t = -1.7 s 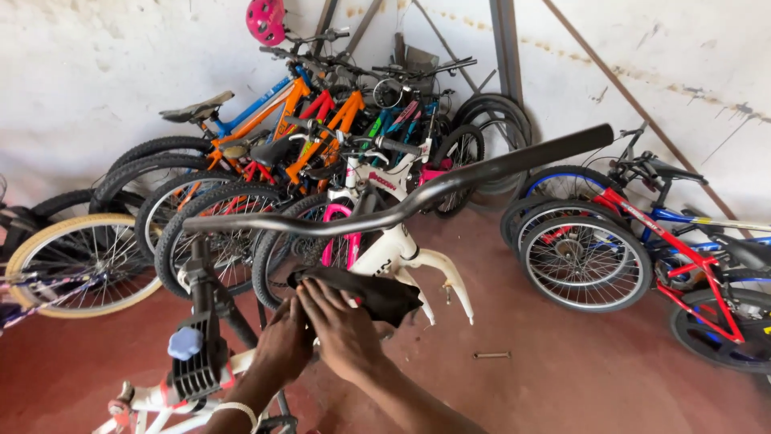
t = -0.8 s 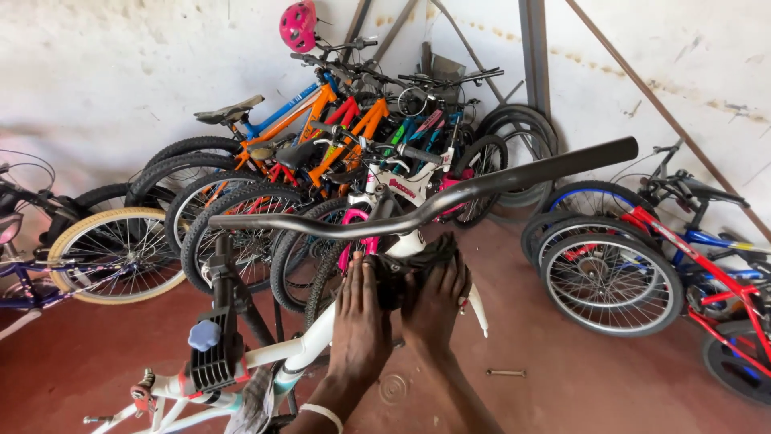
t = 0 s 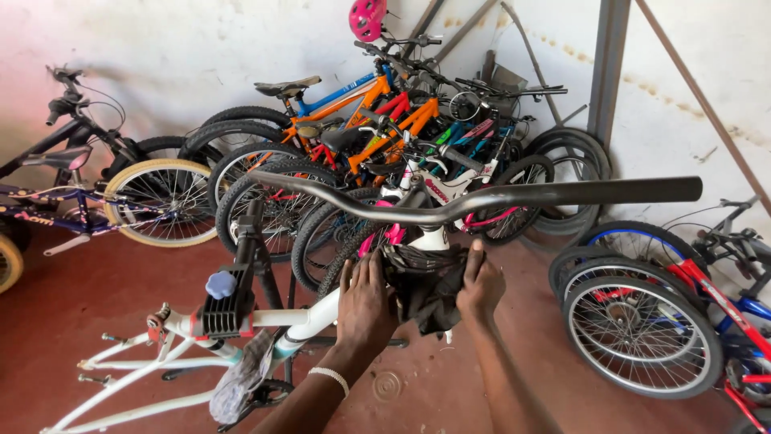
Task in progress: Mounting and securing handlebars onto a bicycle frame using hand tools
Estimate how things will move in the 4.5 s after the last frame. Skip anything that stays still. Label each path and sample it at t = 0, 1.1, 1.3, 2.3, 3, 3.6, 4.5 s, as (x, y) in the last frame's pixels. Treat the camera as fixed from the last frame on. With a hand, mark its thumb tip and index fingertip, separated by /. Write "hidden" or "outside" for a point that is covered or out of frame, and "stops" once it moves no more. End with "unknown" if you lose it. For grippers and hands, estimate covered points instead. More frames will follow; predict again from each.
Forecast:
dark printed cloth rag: (426, 285) (376, 400) (317, 426) outside outside outside outside
left hand: (392, 291)/(374, 252) (346, 362)/(355, 367) (290, 379)/(301, 386) outside outside outside outside
right hand: (473, 249)/(464, 267) (368, 393)/(362, 386) (316, 424)/(327, 387) outside outside outside outside

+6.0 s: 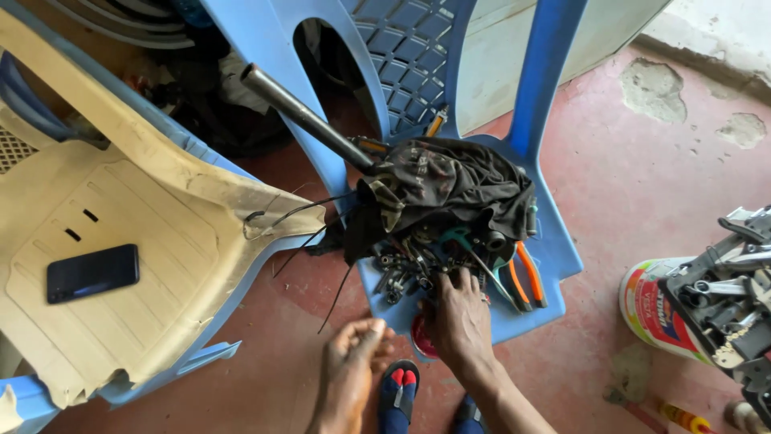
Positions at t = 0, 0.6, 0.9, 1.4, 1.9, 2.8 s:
pair of metal V-brake arms: (416, 272) (395, 282) (369, 310) (351, 311) (363, 315) (372, 319)
left hand: (377, 325)/(384, 325) (372, 292)/(402, 292) (355, 293)/(383, 296) (339, 300)/(357, 290) (350, 303)/(369, 297) (364, 290)/(386, 294)
right hand: (433, 303)/(438, 282) (400, 310)/(388, 309) (391, 323)/(369, 326) (396, 306)/(406, 276) (447, 291)/(440, 288) (414, 330)/(401, 335)

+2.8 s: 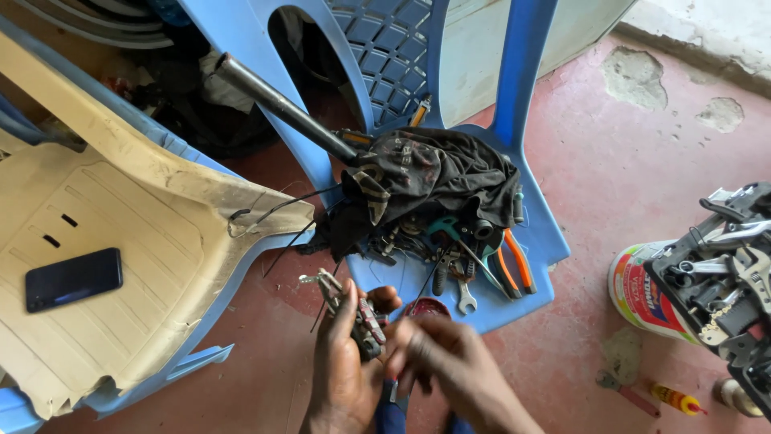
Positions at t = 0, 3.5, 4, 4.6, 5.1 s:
dark printed cloth rag: (428, 178) hidden hidden outside outside
pair of metal V-brake arms: (359, 316) hidden hidden outside outside
small tin of red grease: (428, 313) outside outside hidden hidden
right hand: (402, 325)/(390, 330) outside outside outside outside

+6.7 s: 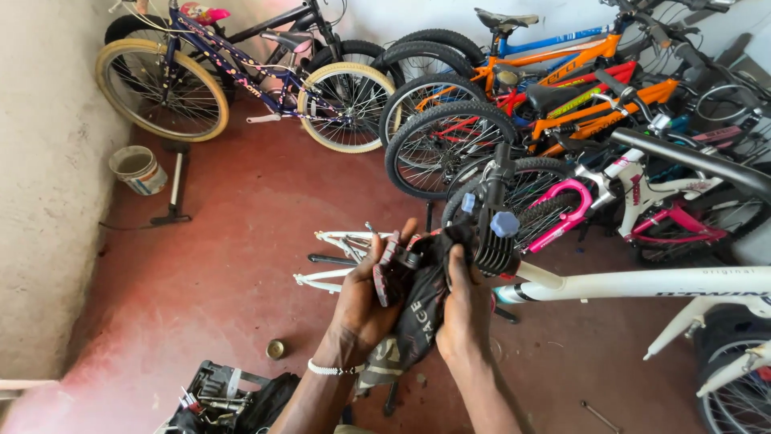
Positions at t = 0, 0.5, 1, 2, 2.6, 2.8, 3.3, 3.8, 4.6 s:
dark printed cloth rag: (416, 307) (427, 289) (418, 273) (431, 288) (437, 294) (435, 309) (430, 311) (442, 289) (439, 307)
pair of metal V-brake arms: (389, 268) (402, 277) (393, 272) (393, 256) (392, 259) (395, 248) (398, 253) (393, 254) (400, 256)
left hand: (378, 239)/(418, 231) (386, 248)/(423, 239) (391, 254)/(408, 234) (389, 224)/(423, 225) (400, 244)/(416, 234) (416, 253)/(428, 225) (424, 260)/(426, 246) (401, 248)/(403, 229) (405, 250)/(410, 240)
right hand: (457, 256)/(440, 252) (429, 256)/(434, 256) (415, 267)/(420, 256) (430, 279)/(433, 276) (462, 273)/(452, 258) (458, 268)/(444, 262) (454, 258)/(453, 246) (435, 276)/(444, 261) (429, 286)/(436, 252)

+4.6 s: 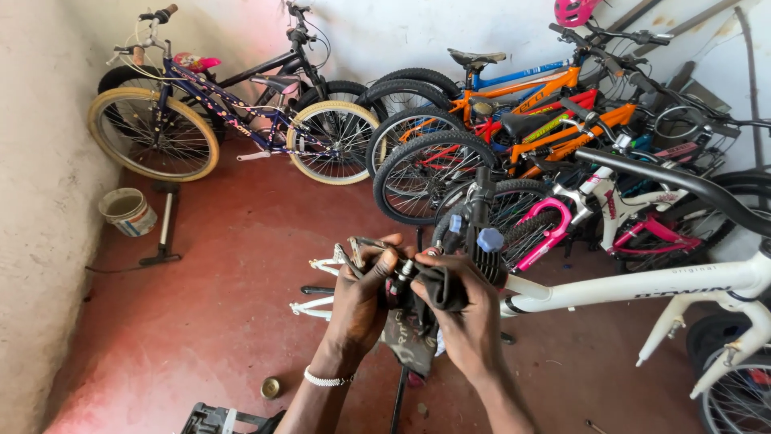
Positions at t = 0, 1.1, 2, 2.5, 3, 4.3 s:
dark printed cloth rag: (424, 311) (420, 320) (420, 319) (436, 283) (420, 305) (396, 341)
pair of metal V-brake arms: (385, 265) (403, 263) (392, 272) (390, 262) (387, 281) (376, 257)
left hand: (390, 259)/(394, 249) (420, 284)/(416, 233) (403, 280)/(416, 253) (410, 278)/(410, 238) (396, 278)/(410, 265) (373, 261)/(385, 239)
right hand: (414, 291)/(419, 258) (441, 270)/(439, 256) (427, 296)/(418, 266) (480, 258)/(465, 247) (440, 278)/(437, 256) (398, 301)/(412, 281)

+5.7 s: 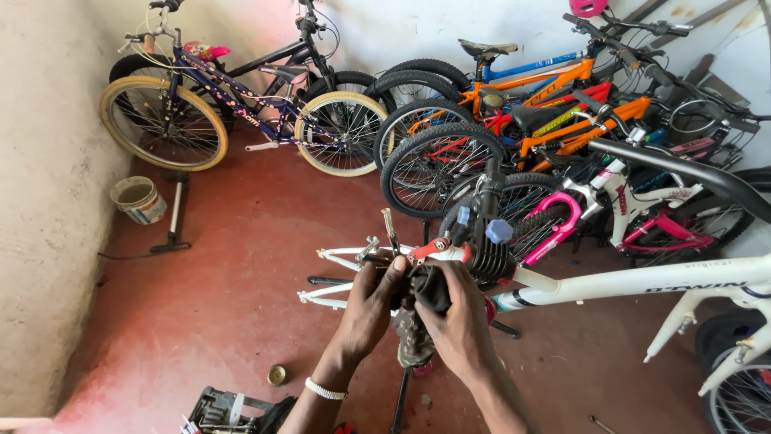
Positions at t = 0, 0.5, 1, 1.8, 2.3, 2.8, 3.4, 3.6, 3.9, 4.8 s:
dark printed cloth rag: (422, 307) (429, 322) (435, 333) (414, 352) (418, 337) (417, 345) (420, 302) (414, 304) (403, 286) (427, 266)
pair of metal V-brake arms: (390, 256) (380, 252) (393, 253) (408, 255) (415, 261) (426, 265) (356, 241) (334, 243) (356, 248) (391, 252)
left hand: (400, 261)/(410, 273) (384, 251)/(406, 254) (399, 249)/(410, 266) (417, 257)/(421, 277) (424, 261)/(425, 282) (435, 275)/(440, 286) (367, 254)/(373, 253) (327, 235)/(344, 240) (344, 229)/(363, 235) (383, 238)/(404, 242)
right hand: (419, 297)/(424, 266) (472, 269)/(470, 265) (433, 301)/(439, 266) (437, 296)/(443, 284) (440, 286)/(440, 290) (445, 267)/(451, 273) (470, 251)/(471, 258) (455, 250)/(454, 254) (422, 238)/(423, 231) (435, 235)/(432, 223)

